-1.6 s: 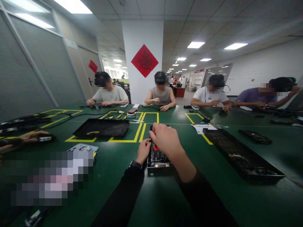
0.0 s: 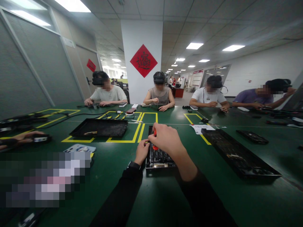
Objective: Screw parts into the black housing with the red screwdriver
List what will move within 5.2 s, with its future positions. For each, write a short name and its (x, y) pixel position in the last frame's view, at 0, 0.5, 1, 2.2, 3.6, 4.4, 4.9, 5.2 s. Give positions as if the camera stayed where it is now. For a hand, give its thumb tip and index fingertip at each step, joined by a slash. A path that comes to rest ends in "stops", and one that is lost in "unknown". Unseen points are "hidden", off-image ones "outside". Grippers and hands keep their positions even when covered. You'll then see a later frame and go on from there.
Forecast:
left hand: (148, 143)/(149, 139) (148, 143)/(149, 139) (148, 143)/(149, 139) (149, 143)/(150, 141) (149, 142)/(150, 141) (155, 158)/(156, 158) stops
right hand: (154, 134)/(156, 131) (154, 133)/(156, 132) (155, 134)/(155, 132) (149, 134)/(155, 133) (151, 136)/(153, 132) (150, 149)/(154, 139) (156, 150)/(152, 150) (155, 152)/(153, 151)

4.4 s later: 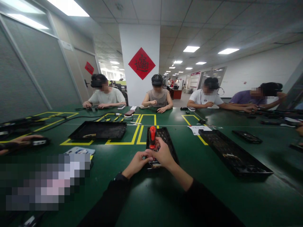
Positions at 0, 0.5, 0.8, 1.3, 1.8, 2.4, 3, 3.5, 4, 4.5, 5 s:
right hand: (148, 150)/(152, 140) (154, 151)/(150, 151) (153, 153)/(152, 152) (155, 152)/(152, 150) (153, 152)/(151, 152) stops

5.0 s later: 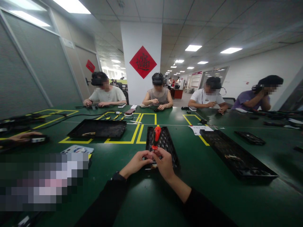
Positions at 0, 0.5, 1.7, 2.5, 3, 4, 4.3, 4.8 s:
right hand: (154, 153)/(152, 153) (154, 153)/(152, 154) (155, 153)/(152, 151) (155, 138)/(161, 126) (150, 133)/(153, 133) (149, 133)/(154, 132) (149, 134)/(153, 132) (145, 134)/(153, 131)

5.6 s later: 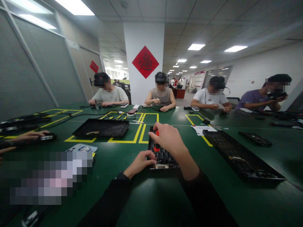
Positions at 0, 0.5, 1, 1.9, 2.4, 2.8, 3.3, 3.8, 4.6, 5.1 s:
left hand: (157, 162)/(155, 160) (156, 161)/(155, 161) (156, 161)/(156, 160) (157, 161)/(155, 160) (156, 162)/(155, 161) (156, 162)/(155, 160) (157, 162)/(155, 161) (147, 146)/(152, 146) (149, 145)/(150, 140) (150, 147)/(152, 141)

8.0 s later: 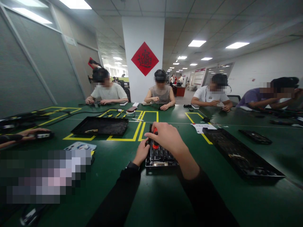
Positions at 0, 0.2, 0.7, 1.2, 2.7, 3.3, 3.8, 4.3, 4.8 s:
right hand: (147, 134)/(155, 131) (152, 132)/(155, 131) (153, 133)/(154, 130) (151, 134)/(153, 130) (153, 133)/(155, 130) (152, 131)/(155, 130) (154, 131)/(155, 130) (149, 130)/(153, 125) (150, 131)/(154, 129)

